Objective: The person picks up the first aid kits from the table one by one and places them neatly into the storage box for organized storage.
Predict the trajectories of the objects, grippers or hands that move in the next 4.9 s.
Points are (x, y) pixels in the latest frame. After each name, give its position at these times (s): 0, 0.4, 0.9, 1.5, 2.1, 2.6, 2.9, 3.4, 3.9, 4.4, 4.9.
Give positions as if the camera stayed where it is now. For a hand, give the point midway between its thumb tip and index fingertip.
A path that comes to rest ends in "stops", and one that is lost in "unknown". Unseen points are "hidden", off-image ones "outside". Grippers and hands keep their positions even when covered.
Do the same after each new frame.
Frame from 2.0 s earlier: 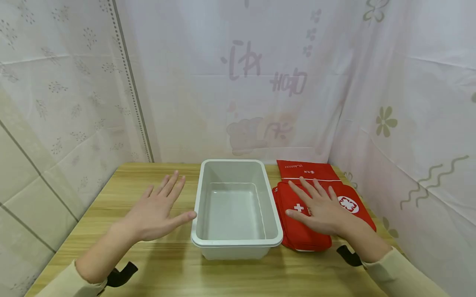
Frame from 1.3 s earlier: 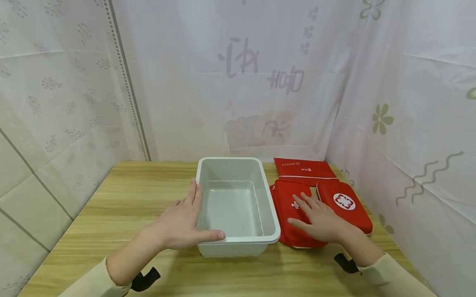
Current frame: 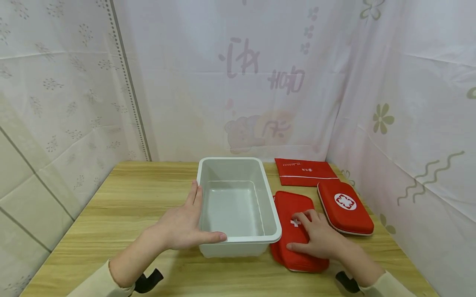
red soft first aid bag with white cross: (299, 229) (299, 235) (299, 242) (298, 245) (299, 242) (303, 239) (305, 238) (311, 226) (323, 211) (326, 194) (306, 183)
right hand: (298, 235) (297, 240) (297, 246) (302, 229) (309, 211) (310, 209) (313, 207) (322, 195) (337, 182) (343, 166) (321, 153)

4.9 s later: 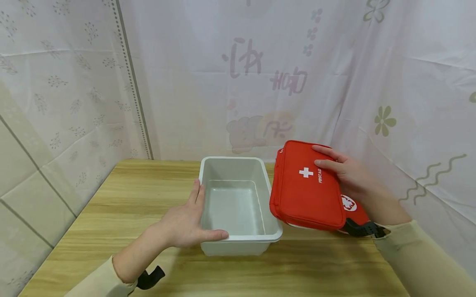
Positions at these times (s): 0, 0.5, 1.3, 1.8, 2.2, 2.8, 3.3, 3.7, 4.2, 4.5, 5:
red soft first aid bag with white cross: (308, 183) (274, 179) (239, 181) (229, 194) (224, 201) (226, 205) (232, 211) stops
right hand: (323, 153) (288, 149) (248, 149) (236, 166) (231, 175) (238, 176) (248, 171) (285, 156) (345, 174) (356, 191) (360, 203)

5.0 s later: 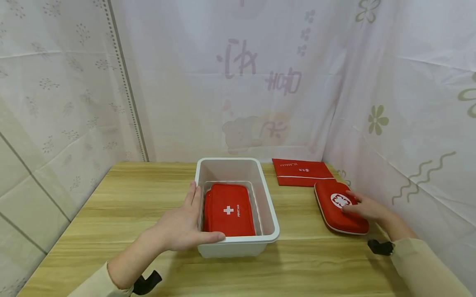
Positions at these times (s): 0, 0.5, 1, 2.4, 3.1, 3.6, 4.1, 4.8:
red hard first aid case with round emblem: (341, 206) (337, 211) (323, 214) (309, 223) (308, 222) (306, 222) (306, 210) (311, 204)
right hand: (355, 200) (351, 205) (339, 207) (321, 202) (314, 198) (309, 194) (312, 183) (318, 174)

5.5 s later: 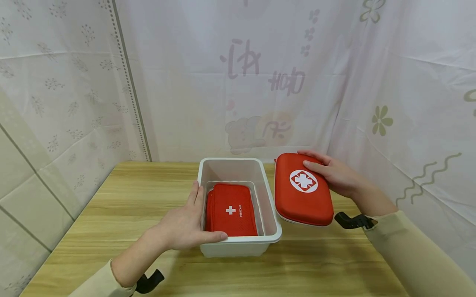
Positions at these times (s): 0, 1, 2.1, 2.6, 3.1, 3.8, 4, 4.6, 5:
red hard first aid case with round emblem: (303, 188) (251, 175) (224, 197) (220, 199) (224, 204) stops
right hand: (309, 159) (257, 145) (227, 166) (231, 170) (237, 172) (261, 155) (279, 154) (307, 171) (309, 176)

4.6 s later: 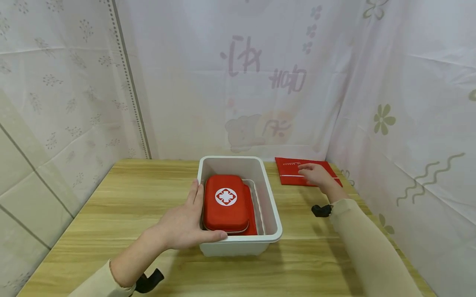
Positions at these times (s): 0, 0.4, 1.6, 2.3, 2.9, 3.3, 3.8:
flat red pouch with white stripe: (306, 172) (307, 171) (307, 183) (312, 196) (311, 203) (311, 210) (312, 217)
right hand: (308, 169) (310, 175) (313, 194) (320, 203) (315, 207) (309, 211) (305, 216)

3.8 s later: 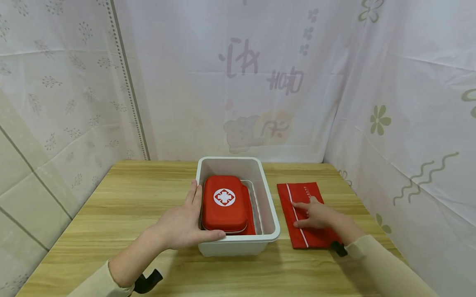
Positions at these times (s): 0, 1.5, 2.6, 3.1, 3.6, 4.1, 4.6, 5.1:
flat red pouch with white stripe: (307, 214) (308, 224) (308, 220) (310, 213) (316, 203) (320, 190) (305, 181) (280, 179)
right hand: (303, 216) (319, 199) (321, 196) (326, 187) (334, 178) (339, 165) (323, 155) (296, 150)

